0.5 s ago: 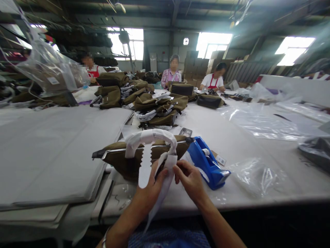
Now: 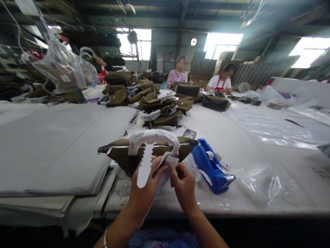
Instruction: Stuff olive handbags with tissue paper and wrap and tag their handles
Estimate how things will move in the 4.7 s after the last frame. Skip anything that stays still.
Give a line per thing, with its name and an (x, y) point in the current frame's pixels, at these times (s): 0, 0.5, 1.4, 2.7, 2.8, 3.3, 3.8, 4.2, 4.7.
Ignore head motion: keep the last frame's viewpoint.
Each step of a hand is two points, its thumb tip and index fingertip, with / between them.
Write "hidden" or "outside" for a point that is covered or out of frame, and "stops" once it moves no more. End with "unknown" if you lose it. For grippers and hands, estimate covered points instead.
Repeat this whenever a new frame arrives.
olive handbag with wrapped handles: (146, 156) (146, 155) (146, 155) (138, 151) (139, 150) (138, 150) (140, 152) stops
white tissue paper sheet: (166, 174) (167, 170) (162, 183) (162, 176) (162, 176) (161, 178) (161, 181) (161, 180) (162, 177)
strip of clear tape: hidden hidden hidden (225, 163) (231, 165) (233, 187) (187, 176) (175, 157) (175, 162)
left hand: (164, 167)/(163, 159) (164, 166)/(165, 163) (160, 165)/(160, 163) (172, 166)/(169, 164) (172, 166)/(169, 164) (172, 166)/(168, 164) (172, 167)/(170, 166) stops
right hand: (170, 165)/(174, 176) (169, 164)/(172, 177) (173, 163)/(170, 172) (234, 165)/(231, 168) (240, 169)/(236, 172) (236, 186)/(234, 192) (191, 174)/(189, 179) (173, 158)/(177, 167) (180, 161)/(179, 172)

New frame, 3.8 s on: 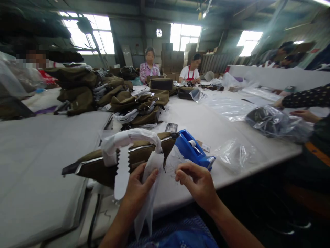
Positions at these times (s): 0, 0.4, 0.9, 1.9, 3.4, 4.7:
white tissue paper sheet: (150, 187) (149, 187) (150, 183) (155, 180) (149, 188) (152, 188)
strip of clear tape: (174, 174) (159, 158) (160, 162) hidden hidden hidden
strip of clear tape: hidden hidden hidden hidden (198, 149) (156, 206)
left hand: (158, 169)/(156, 167) (158, 170)/(156, 167) (157, 170)/(157, 169) (161, 170)/(157, 172) (150, 197)/(146, 187) (151, 199)/(146, 186)
right hand: (177, 171)/(176, 176) (157, 159)/(163, 167) (165, 160)/(166, 171) (152, 201)/(153, 190) (202, 152)/(201, 153) (157, 204)/(158, 211)

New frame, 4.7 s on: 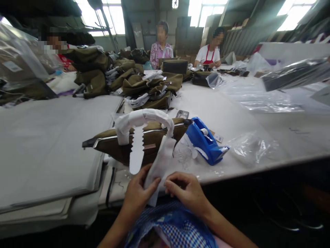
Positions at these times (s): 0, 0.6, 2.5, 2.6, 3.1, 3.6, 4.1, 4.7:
olive handbag with wrapped handles: (135, 143) (136, 144) hidden hidden hidden (135, 128) (128, 142) (132, 144)
white tissue paper sheet: (161, 167) (160, 172) (170, 141) stops
right hand: (166, 182)/(166, 187) (158, 177)/(165, 184) (214, 128)/(212, 129) (216, 125)/(213, 127) (236, 114)/(230, 115) (230, 97)/(229, 98) (179, 142)/(179, 142) (147, 167)/(143, 167)

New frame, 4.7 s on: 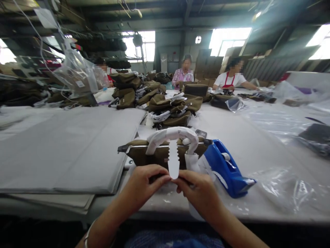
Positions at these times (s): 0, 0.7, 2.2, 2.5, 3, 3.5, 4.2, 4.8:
brown hang tag with barcode: hidden (158, 186) (155, 178) (158, 181) (162, 179) (155, 170) (158, 174) (156, 177)
left hand: (169, 178)/(171, 179) (145, 150)/(153, 154) (156, 164)/(160, 161) (155, 164)/(158, 161) (156, 166)/(158, 161) (147, 161)/(150, 157) (153, 165)/(156, 162) (152, 165)/(155, 162)
right hand: (174, 179)/(170, 178) (156, 150)/(156, 157) (162, 168)/(162, 163) (165, 164)/(166, 161) (163, 165)/(161, 160) (165, 162)/(162, 158) (162, 163)/(162, 158) (161, 163)/(160, 160)

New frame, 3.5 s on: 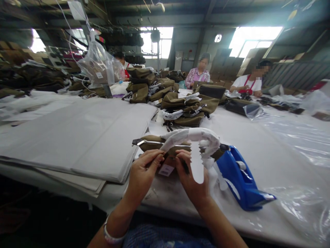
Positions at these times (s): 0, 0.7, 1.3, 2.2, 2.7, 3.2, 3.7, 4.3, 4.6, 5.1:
olive handbag with wrapped handles: (178, 152) (178, 152) (178, 152) (178, 152) (178, 152) (178, 152) (177, 154) (188, 150) (185, 147) (183, 147)
white tissue paper sheet: (213, 179) (213, 179) (213, 179) (213, 179) (213, 179) (213, 179) (204, 183) (193, 126) (179, 137) (177, 141)
brown hang tag with barcode: (167, 167) (170, 172) (168, 174) (167, 176) (176, 169) (175, 169) (172, 136) stops
left hand: (163, 157)/(166, 154) (169, 162)/(172, 159) (167, 161)/(170, 159) (167, 162)/(170, 162) (169, 161)/(171, 162) (166, 159)/(168, 160) (156, 148)/(153, 141) (175, 155)/(172, 141) (170, 157)/(170, 143) (168, 156)/(169, 142)
right hand: (180, 161)/(176, 156) (177, 162)/(177, 156) (176, 161)/(175, 158) (176, 162)/(174, 160) (177, 158)/(173, 151) (179, 160)/(175, 159) (214, 152)/(220, 139) (208, 125)/(209, 117) (175, 128)/(179, 116) (180, 123)/(184, 116)

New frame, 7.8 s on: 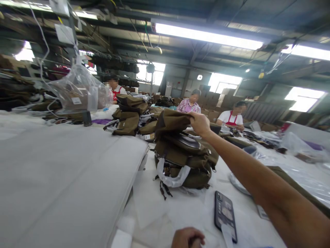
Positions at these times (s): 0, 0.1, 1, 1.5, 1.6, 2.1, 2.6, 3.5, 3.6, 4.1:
olive handbag with wrapped handles: (173, 123) (175, 112) outside outside hidden outside hidden hidden hidden outside
right hand: (189, 117)/(186, 115) (198, 105)/(194, 102) outside unknown

